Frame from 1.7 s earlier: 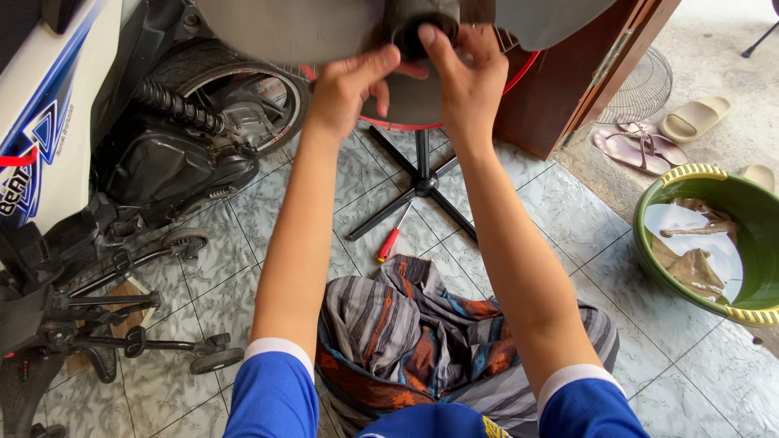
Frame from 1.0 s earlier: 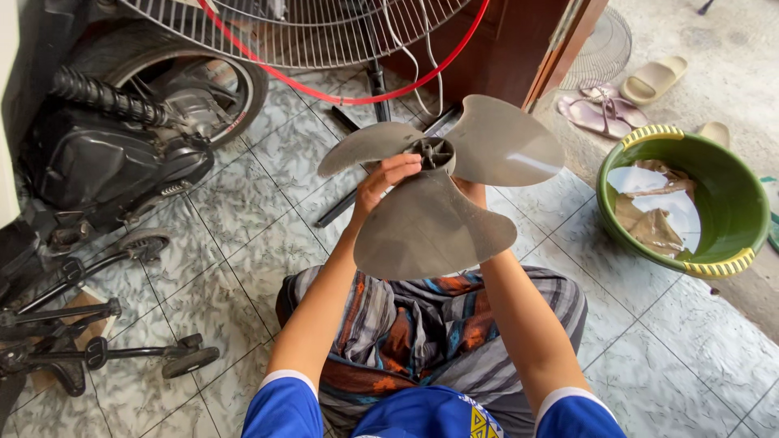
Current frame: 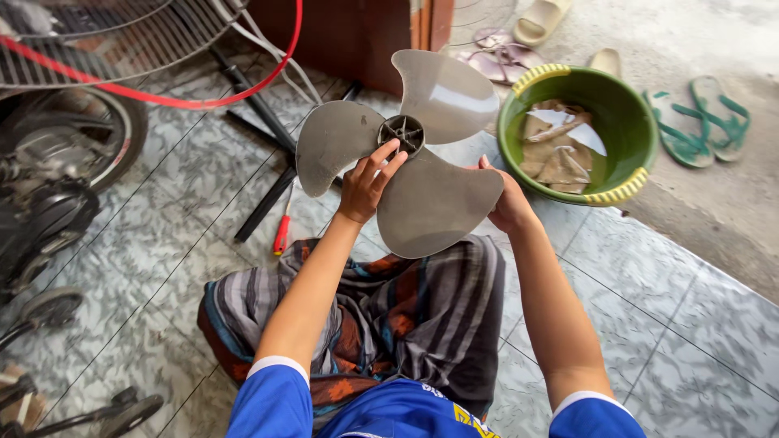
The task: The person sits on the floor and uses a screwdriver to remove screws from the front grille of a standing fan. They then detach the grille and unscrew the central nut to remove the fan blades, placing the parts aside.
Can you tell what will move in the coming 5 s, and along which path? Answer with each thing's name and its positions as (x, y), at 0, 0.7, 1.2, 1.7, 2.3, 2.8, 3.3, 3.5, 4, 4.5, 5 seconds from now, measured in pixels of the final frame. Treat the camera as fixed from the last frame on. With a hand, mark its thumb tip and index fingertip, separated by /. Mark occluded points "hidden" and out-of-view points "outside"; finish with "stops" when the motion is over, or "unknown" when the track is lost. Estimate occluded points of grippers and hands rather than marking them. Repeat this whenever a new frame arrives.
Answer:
grey three-blade fan propeller: (402, 140) (518, 22) outside outside outside outside outside outside outside outside outside
green basin with yellow handles: (577, 134) (577, 134) (577, 134) (565, 129) (556, 139) (573, 129) (575, 103) (577, 89) (594, 74) stops
beige slide sandal: (605, 62) (605, 62) (605, 62) (605, 62) (605, 62) (605, 62) (605, 62) (605, 62) (605, 62) (587, 45) outside
left hand: (389, 169)/(404, 152) (495, 53)/(527, 24) outside outside outside outside outside outside outside outside outside
right hand: (484, 157)/(453, 172) (618, 111)/(607, 121) (616, 82)/(607, 90) (637, 38)/(641, 44) (628, 54)/(637, 56) (649, 76)/(659, 79) (656, 51)/(667, 57) (657, 48)/(668, 55) outside outside outside

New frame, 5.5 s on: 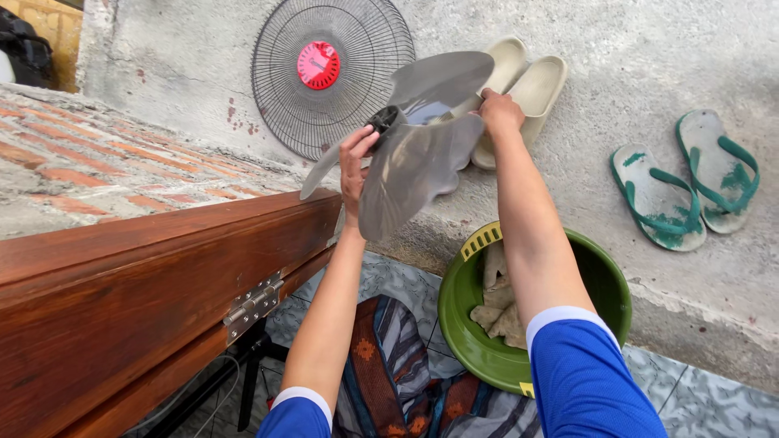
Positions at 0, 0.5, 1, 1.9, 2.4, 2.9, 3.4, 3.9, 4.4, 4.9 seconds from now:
grey three-blade fan propeller: (396, 131) (401, 129) (546, 162) (744, 247) (718, 229) (703, 220) (702, 212) (626, 155) (547, 128) (538, 123)
beige slide sandal: (526, 107) (627, 147) (699, 203) outside outside stops
beige slide sandal: (497, 68) (615, 120) (721, 188) outside outside stops
pair of green and white flip-flops: (685, 183) (685, 183) (685, 183) (685, 183) (685, 183) (694, 211) outside outside stops
left hand: (391, 164)/(376, 137) (387, 150)/(371, 126) (526, 183)/(537, 157) (695, 250)/(752, 252) (676, 239)/(722, 227) (663, 235)/(706, 223) (660, 227)/(703, 212) (600, 179)/(614, 152) (532, 156)/(535, 126) (519, 152)/(528, 123)
right hand: (471, 116)/(485, 102) (592, 142)/(613, 132) (657, 202)/(681, 193) outside (692, 238)/(731, 217) (738, 234)/(740, 239) outside (585, 182)/(587, 174) (467, 155)/(473, 135) (460, 162)/(467, 145)

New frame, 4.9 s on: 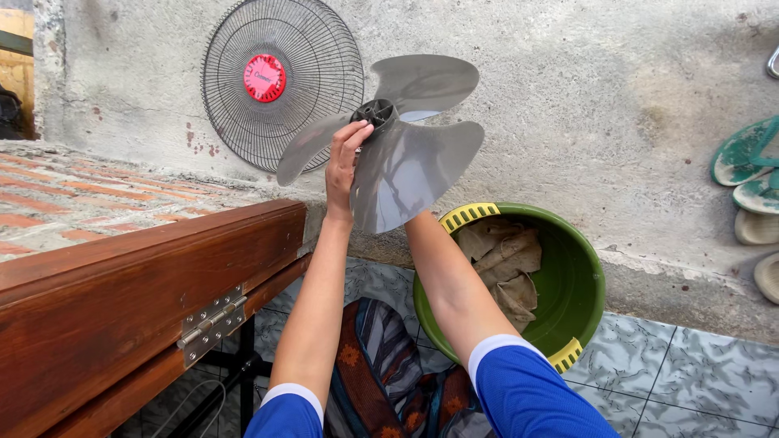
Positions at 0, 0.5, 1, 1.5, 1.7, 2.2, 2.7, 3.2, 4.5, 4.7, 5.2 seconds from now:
grey three-blade fan propeller: (381, 124) (374, 124) (409, 134) (444, 141) (454, 147) (466, 152) (464, 156) (389, 119) (381, 109) (384, 113) (385, 106)
pair of lilac thong sandals: hidden (435, 167) (489, 136) (669, 156) (740, 175) (739, 189) (711, 194) stops
left hand: (373, 154)/(368, 126) (373, 155)/(356, 125) (398, 158)/(393, 131) (431, 167)/(434, 140) (435, 170)/(444, 145) (448, 175)/(462, 149) (447, 182)/(465, 156) (377, 140)/(377, 120) (345, 189)/(343, 176) (358, 190)/(352, 182) (368, 202)/(363, 192)
right hand: (368, 167)/(375, 149) (389, 154)/(397, 147) (485, 136)/(487, 133) (703, 163)/(708, 161) (770, 188)/outside (724, 197)/(741, 190) (556, 172)/(581, 137) (477, 159)/(488, 129) (373, 124)/(389, 84) (374, 125)/(392, 87) (374, 114)/(392, 80)

